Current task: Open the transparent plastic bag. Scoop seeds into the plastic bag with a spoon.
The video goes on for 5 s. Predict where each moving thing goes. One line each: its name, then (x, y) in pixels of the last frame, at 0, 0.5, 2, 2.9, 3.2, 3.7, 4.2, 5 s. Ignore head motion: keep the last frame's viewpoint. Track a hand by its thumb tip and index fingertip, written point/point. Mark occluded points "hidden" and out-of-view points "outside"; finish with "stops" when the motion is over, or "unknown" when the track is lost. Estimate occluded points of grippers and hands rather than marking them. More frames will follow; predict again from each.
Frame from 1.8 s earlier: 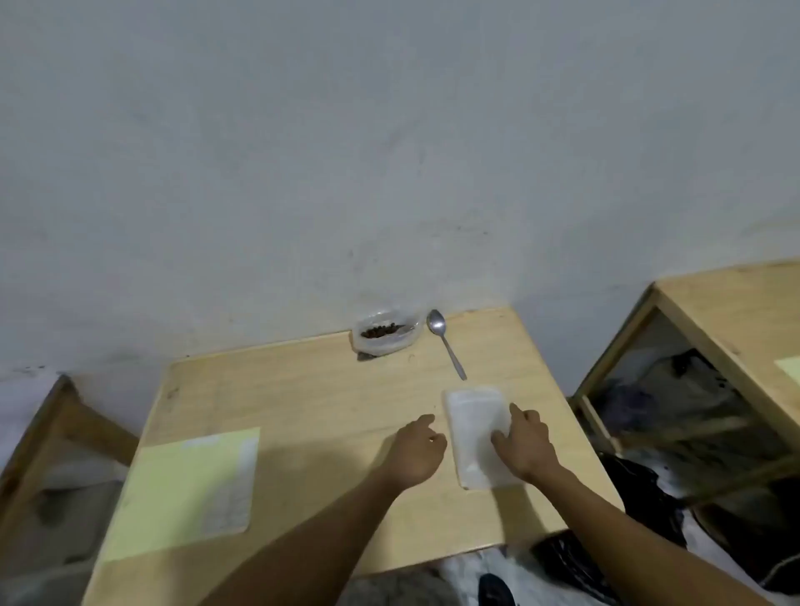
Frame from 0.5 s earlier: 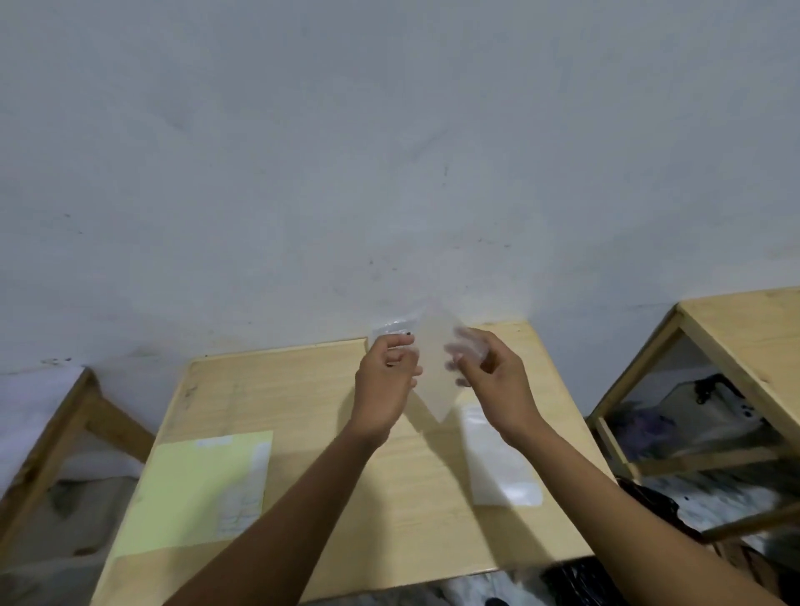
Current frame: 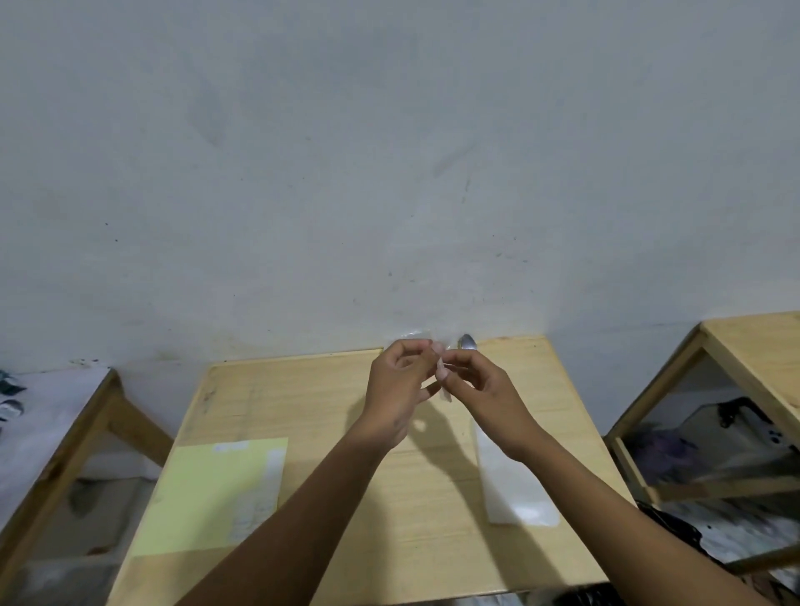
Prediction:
transparent plastic zip bag: (444, 372) (439, 377) (452, 392) (445, 393) (441, 411) (383, 386) (366, 377) (385, 380)
metal spoon: (468, 346) (468, 346) (468, 346) (468, 346) (468, 346) (474, 353) (482, 356) (439, 329)
left hand: (441, 347)/(436, 348) (441, 358)/(438, 357) (469, 419)/(435, 353) (463, 409)/(431, 369) (461, 427)/(423, 386) (397, 388)/(372, 362) (377, 381)/(352, 355) (394, 383)/(369, 359)
right hand: (441, 367)/(436, 357) (442, 371)/(427, 368) (487, 379)/(464, 369) (500, 377)/(500, 364) (542, 391)/(535, 386) (480, 373)/(479, 381) (491, 370)/(493, 370) (453, 317)/(445, 325)

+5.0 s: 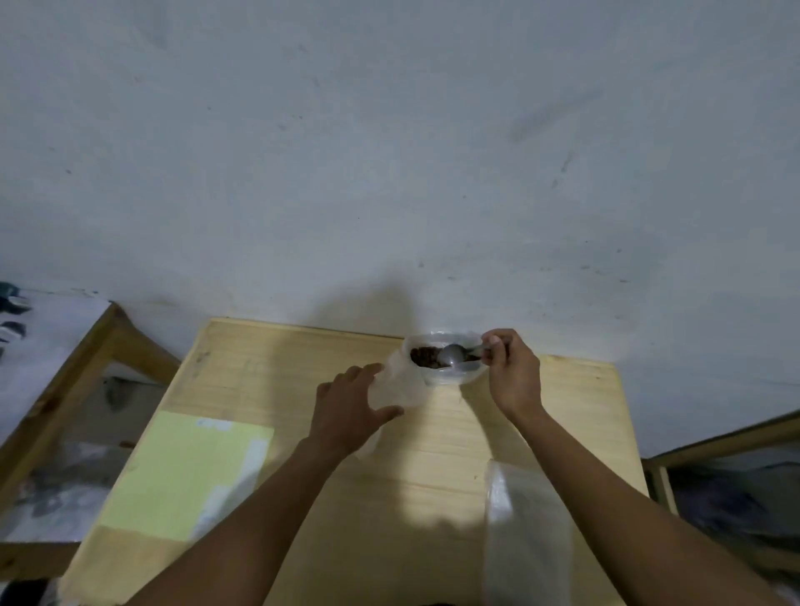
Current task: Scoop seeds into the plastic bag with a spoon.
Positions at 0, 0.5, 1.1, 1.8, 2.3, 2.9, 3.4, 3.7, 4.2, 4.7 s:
transparent plastic zip bag: (394, 392) (404, 402) (403, 399) (391, 386) (384, 385) (392, 383) (399, 380) (404, 385) (375, 435) (392, 427)
metal spoon: (474, 355) (486, 384) (499, 367) (456, 372) (489, 357) (485, 372) (483, 360) (470, 354) (494, 424) (491, 428)
left hand: (403, 404)/(379, 361) (413, 414)/(393, 370) (417, 404)/(392, 361) (401, 395)/(379, 352) (392, 397)/(371, 355) (400, 397)/(380, 355) (412, 391)/(391, 345) (420, 398)/(395, 351) (391, 446)/(361, 398) (407, 443)/(376, 387)
right hand: (497, 336)/(484, 343) (502, 384)/(487, 380) (538, 369)/(524, 366) (481, 372)/(465, 368) (518, 356)/(503, 350) (513, 376)/(499, 369) (520, 354)/(503, 353) (502, 352)/(488, 347) (538, 419)/(525, 418) (536, 423)/(558, 415)

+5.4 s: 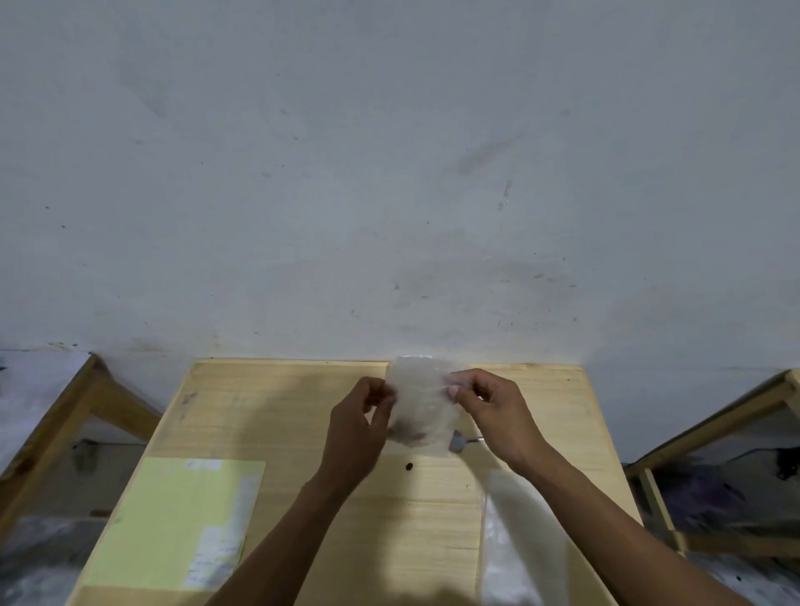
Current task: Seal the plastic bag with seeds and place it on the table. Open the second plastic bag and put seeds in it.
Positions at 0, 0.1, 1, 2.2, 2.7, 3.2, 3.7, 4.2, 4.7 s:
transparent plastic zip bag: (420, 406) (422, 406) (427, 401) (342, 493) (308, 543) (314, 532) stops
transparent plastic zip bag: (522, 544) (522, 544) (522, 544) (522, 544) (522, 544) (522, 544) (522, 551) (501, 477) (455, 421)
left hand: (391, 399)/(392, 391) (390, 397)/(392, 395) (420, 377)/(419, 377) (319, 506)/(314, 479) (293, 563)/(282, 520) (369, 527)/(368, 481) (498, 562)/(500, 552) (455, 450)/(463, 433) (450, 402)/(454, 400)
right hand: (452, 390)/(442, 386) (458, 387)/(448, 384) (436, 384)/(437, 383) (382, 500)/(384, 468) (330, 570)/(341, 529) (452, 519)/(465, 490) (546, 552)/(565, 540) (539, 476)/(540, 465) (464, 430)/(450, 421)

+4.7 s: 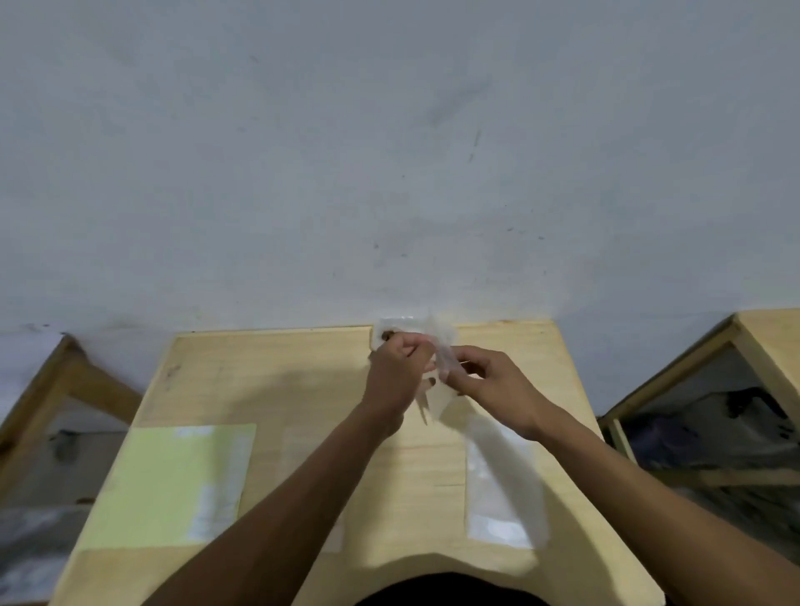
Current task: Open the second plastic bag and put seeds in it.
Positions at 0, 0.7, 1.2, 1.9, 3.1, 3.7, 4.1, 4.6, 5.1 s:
transparent plastic zip bag: (436, 362) (425, 363) (431, 350) (434, 346) (372, 373) (398, 384) (403, 389) (378, 369) (364, 366)
metal spoon: (459, 390) (459, 390) (459, 390) (459, 390) (449, 376) (448, 327) (444, 350) (455, 325) (423, 334)
left hand: (431, 347)/(435, 346) (413, 355)/(418, 350) (403, 358)/(405, 366) (422, 357)/(421, 330) (377, 384)/(357, 346) (399, 397)/(398, 355) (400, 405)/(405, 361) (387, 381)/(366, 343) (372, 378)/(353, 339)
right hand: (444, 369)/(431, 362) (413, 354)/(414, 352) (454, 354)/(458, 360) (459, 327)/(466, 335) (467, 376)/(461, 380) (467, 316)/(459, 315) (452, 344)/(441, 344) (486, 317)/(473, 316) (448, 325)/(434, 325)

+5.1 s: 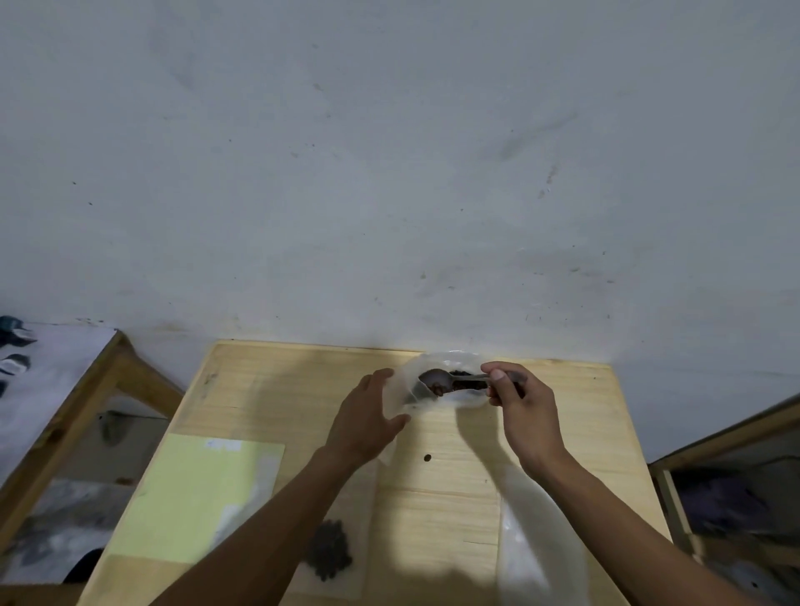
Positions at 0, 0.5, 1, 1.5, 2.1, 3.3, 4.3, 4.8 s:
transparent plastic zip bag: (400, 400) (396, 401) (406, 401) (398, 395) (388, 398) (423, 409) (443, 414) (436, 414)
metal spoon: (469, 379) (485, 363) (485, 383) (486, 372) (466, 377) (499, 482) stops
left hand: (407, 415)/(390, 369) (399, 421)/(384, 375) (405, 422)/(395, 377) (402, 416)/(388, 369) (393, 415)/(374, 369) (433, 427)/(401, 379) (423, 385)/(426, 391) (412, 380)/(415, 388)
right hand: (497, 372)/(482, 370) (515, 362)/(502, 356) (499, 384)/(490, 381) (520, 372)/(505, 370) (511, 369)/(494, 367) (445, 409)/(442, 405) (450, 391)/(461, 397) (453, 391)/(457, 392)

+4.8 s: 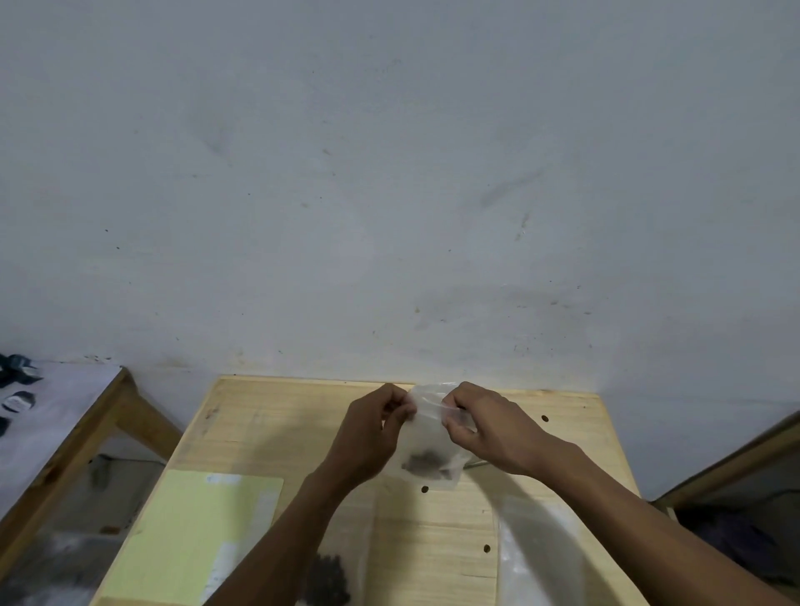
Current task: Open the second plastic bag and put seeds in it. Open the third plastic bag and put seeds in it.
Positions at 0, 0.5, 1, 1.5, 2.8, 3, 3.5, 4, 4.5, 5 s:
transparent plastic zip bag: (430, 436) (417, 449) (385, 475) (291, 582) (347, 567) stops
transparent plastic zip bag: (540, 556) (540, 556) (540, 556) (540, 556) (541, 583) (543, 579) (494, 490) (462, 415) (458, 407) (460, 407)
left hand: (407, 407)/(410, 414) (391, 386)/(395, 397) (373, 442)/(374, 426) (307, 563)/(301, 533) (513, 574)/(507, 580) (516, 573)/(507, 582) (456, 453)/(465, 451) (451, 386)/(453, 390) (456, 388)/(454, 384) (459, 386)/(462, 374)
right hand: (446, 416)/(449, 417) (456, 400)/(458, 412) (438, 436)/(440, 413) (365, 567)/(366, 511) (559, 573)/(575, 575) (558, 567)/(574, 544) (536, 469)/(530, 462) (472, 401)/(455, 396) (461, 410)/(451, 393) (465, 403)/(448, 393)

